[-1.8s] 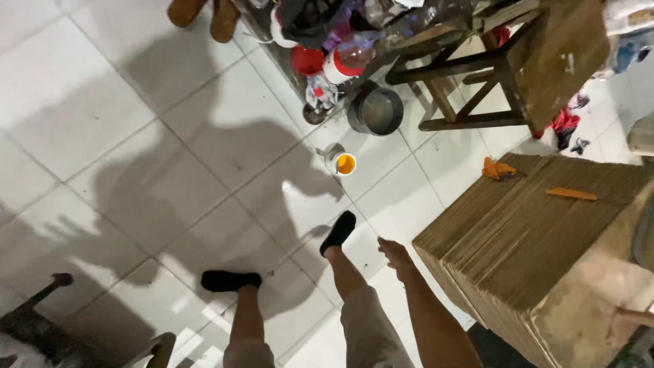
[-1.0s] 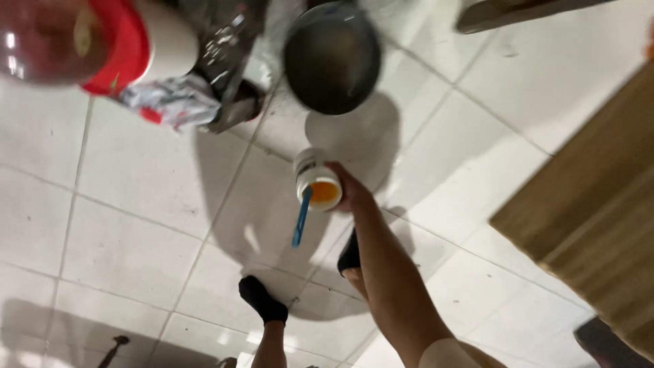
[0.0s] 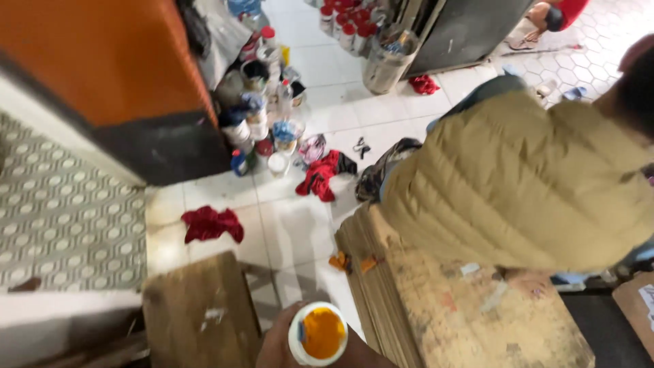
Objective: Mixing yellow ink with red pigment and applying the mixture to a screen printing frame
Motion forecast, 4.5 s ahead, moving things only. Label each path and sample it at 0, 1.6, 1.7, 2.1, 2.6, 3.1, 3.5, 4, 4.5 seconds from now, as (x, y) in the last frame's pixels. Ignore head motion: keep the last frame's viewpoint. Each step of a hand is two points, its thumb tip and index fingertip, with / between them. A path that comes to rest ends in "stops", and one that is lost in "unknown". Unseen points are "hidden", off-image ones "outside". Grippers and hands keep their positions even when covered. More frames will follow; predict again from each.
white jar of yellow ink: (319, 334) outside outside outside outside outside (311, 15) (308, 40) (304, 46)
blue plastic spatula: (301, 333) outside outside outside outside outside (318, 23) (314, 47) (312, 50)
left hand: (314, 349)/(306, 306) outside outside outside outside outside (309, 19)/(318, 28) (304, 44)/(312, 53) (301, 50)/(310, 59)
right hand: (341, 339)/(316, 341) outside outside outside outside outside/(267, 2) (266, 33)/(264, 40) (267, 46)/(267, 53) (283, 59)/(283, 60)

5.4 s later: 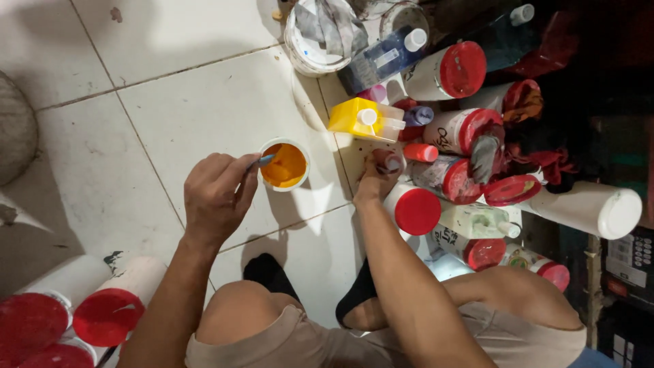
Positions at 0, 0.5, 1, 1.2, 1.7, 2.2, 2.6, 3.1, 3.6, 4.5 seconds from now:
blue plastic spatula: (264, 160) (238, 154) stops
small red pigment bottle: (385, 162) (338, 186) (338, 175) (333, 177) (373, 168) (353, 166) (323, 154) (307, 150) (296, 144) (293, 140)
small translucent bottle cap: (392, 164) (343, 188) (339, 180) (336, 176) (379, 157) (312, 121) (264, 115) (220, 122) (142, 152) (186, 190)
left hand: (254, 166)/(256, 161) (262, 172)/(238, 148) (314, 180)/(322, 172) (319, 171)/(319, 171) (375, 175)/(368, 153) (318, 144)/(320, 104) (270, 135)/(272, 96) (230, 137)/(226, 106) (164, 159)/(150, 130) (201, 194)/(186, 174)
right hand: (364, 148)/(391, 156) (320, 191)/(342, 172) (317, 185)/(329, 158) (321, 182)/(333, 159) (361, 180)/(377, 162) (346, 177)/(361, 151) (323, 163)/(331, 138) (320, 148)/(312, 128) (315, 138)/(299, 123) (307, 129)/(292, 121)

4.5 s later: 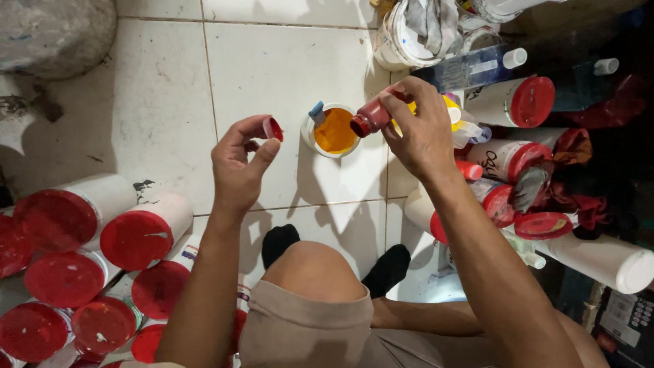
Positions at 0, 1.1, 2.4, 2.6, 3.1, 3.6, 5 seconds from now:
small translucent bottle cap: (273, 130) (286, 145) (288, 145) (289, 145) (292, 145) (292, 147) (302, 146)
left hand: (278, 141)/(266, 117) (299, 155)/(287, 131) (302, 155)/(294, 134) (302, 155)/(295, 134) (304, 157)/(295, 135) (304, 158)/(296, 136) (311, 159)/(303, 137)
right hand: (386, 110)/(382, 96) (385, 106)/(382, 95) (387, 103)/(382, 91) (388, 102)/(382, 91) (391, 105)/(382, 93) (388, 105)/(383, 94) (386, 128)/(385, 97)

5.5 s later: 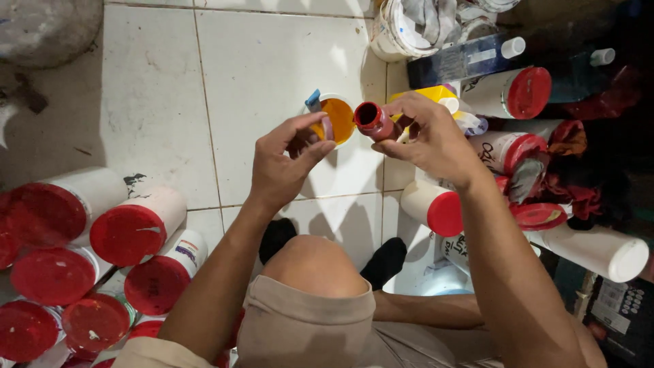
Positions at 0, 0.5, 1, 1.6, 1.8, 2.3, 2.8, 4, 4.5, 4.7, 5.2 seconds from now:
white jar of yellow ink: (333, 120) (333, 120) (333, 120) (333, 120) (333, 120) (326, 131) (338, 140) (339, 150) stops
blue plastic spatula: (314, 101) (314, 101) (314, 101) (314, 101) (314, 101) (320, 125) (348, 156) (357, 151) (351, 169) (360, 161) (361, 150)
small red pigment bottle: (375, 122) (380, 134) (400, 150) (423, 161) (427, 153) stops
small translucent bottle cap: (327, 128) (357, 126) (385, 146) (431, 163) (439, 160) stops
left hand: (334, 145)/(323, 114) (354, 142)/(350, 112) (368, 156)/(371, 140) (315, 177)/(303, 175) (315, 161)/(286, 140) (337, 155)/(321, 98) (338, 165)/(326, 114) (331, 178)/(331, 122) (335, 182)/(337, 123) stops
right hand: (377, 149)/(375, 117) (369, 158)/(371, 134) (371, 165)/(376, 139) (403, 151)/(423, 164) (402, 164)/(402, 163) (309, 139)/(316, 121) (359, 162)/(359, 160) (368, 159)/(363, 155) (363, 172)/(363, 170) (374, 175)/(370, 173) (368, 162)/(367, 161)

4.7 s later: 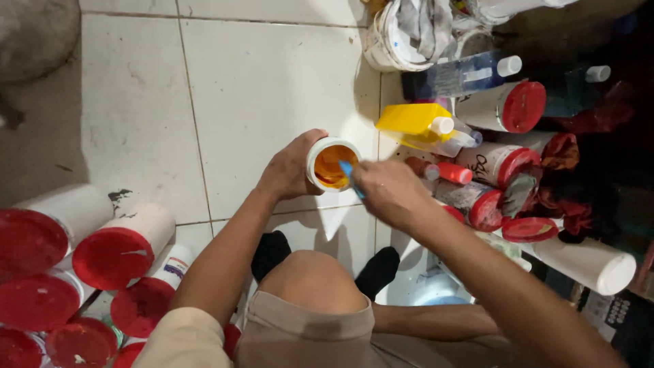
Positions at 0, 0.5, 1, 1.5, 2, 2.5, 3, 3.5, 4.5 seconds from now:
blue plastic spatula: (350, 177) (350, 167) (346, 187) (352, 170) (343, 176) (356, 187) (363, 179) (364, 164) (378, 170)
left hand: (325, 194)/(326, 137) (324, 193)/(326, 136) (324, 194)/(328, 136) (323, 191)/(324, 134) (327, 187)/(334, 136) (333, 170)/(321, 127) (325, 184)/(327, 138) stops
right hand: (365, 191)/(360, 189) (358, 178)/(357, 178) (357, 194)/(354, 191) (363, 184)/(362, 180) (358, 189)/(355, 187) (355, 187)/(352, 196) (369, 188)/(363, 178) (391, 187)/(386, 177) (404, 187)/(413, 191)

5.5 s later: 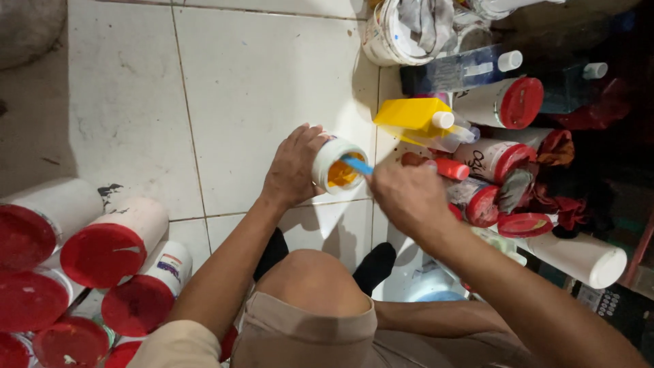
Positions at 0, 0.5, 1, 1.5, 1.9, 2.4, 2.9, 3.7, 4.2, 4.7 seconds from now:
white jar of yellow ink: (337, 164) (333, 166) (332, 169) (342, 175) (353, 163) (369, 153) (365, 154) (360, 153) (362, 158) (427, 123)
blue plastic spatula: (357, 166) (347, 181) (361, 197) (353, 197) (385, 188) (386, 190) (382, 165) (378, 185) (386, 172) (485, 160)
left hand: (326, 176)/(327, 136) (326, 172)/(319, 137) (334, 178)/(319, 143) (345, 194)/(329, 145) (351, 189)/(348, 129) (358, 180)/(364, 112) (350, 182)/(363, 118) (363, 169)/(348, 116) (371, 178)/(354, 120) (423, 162)/(432, 63)
right hand: (375, 185)/(382, 193) (352, 192)/(345, 178) (360, 207)/(364, 203) (357, 205)/(352, 198) (397, 199)/(393, 193) (409, 206)/(400, 196) (407, 183)/(415, 187) (383, 195)/(377, 184) (397, 194)/(397, 186) (476, 191)/(483, 158)

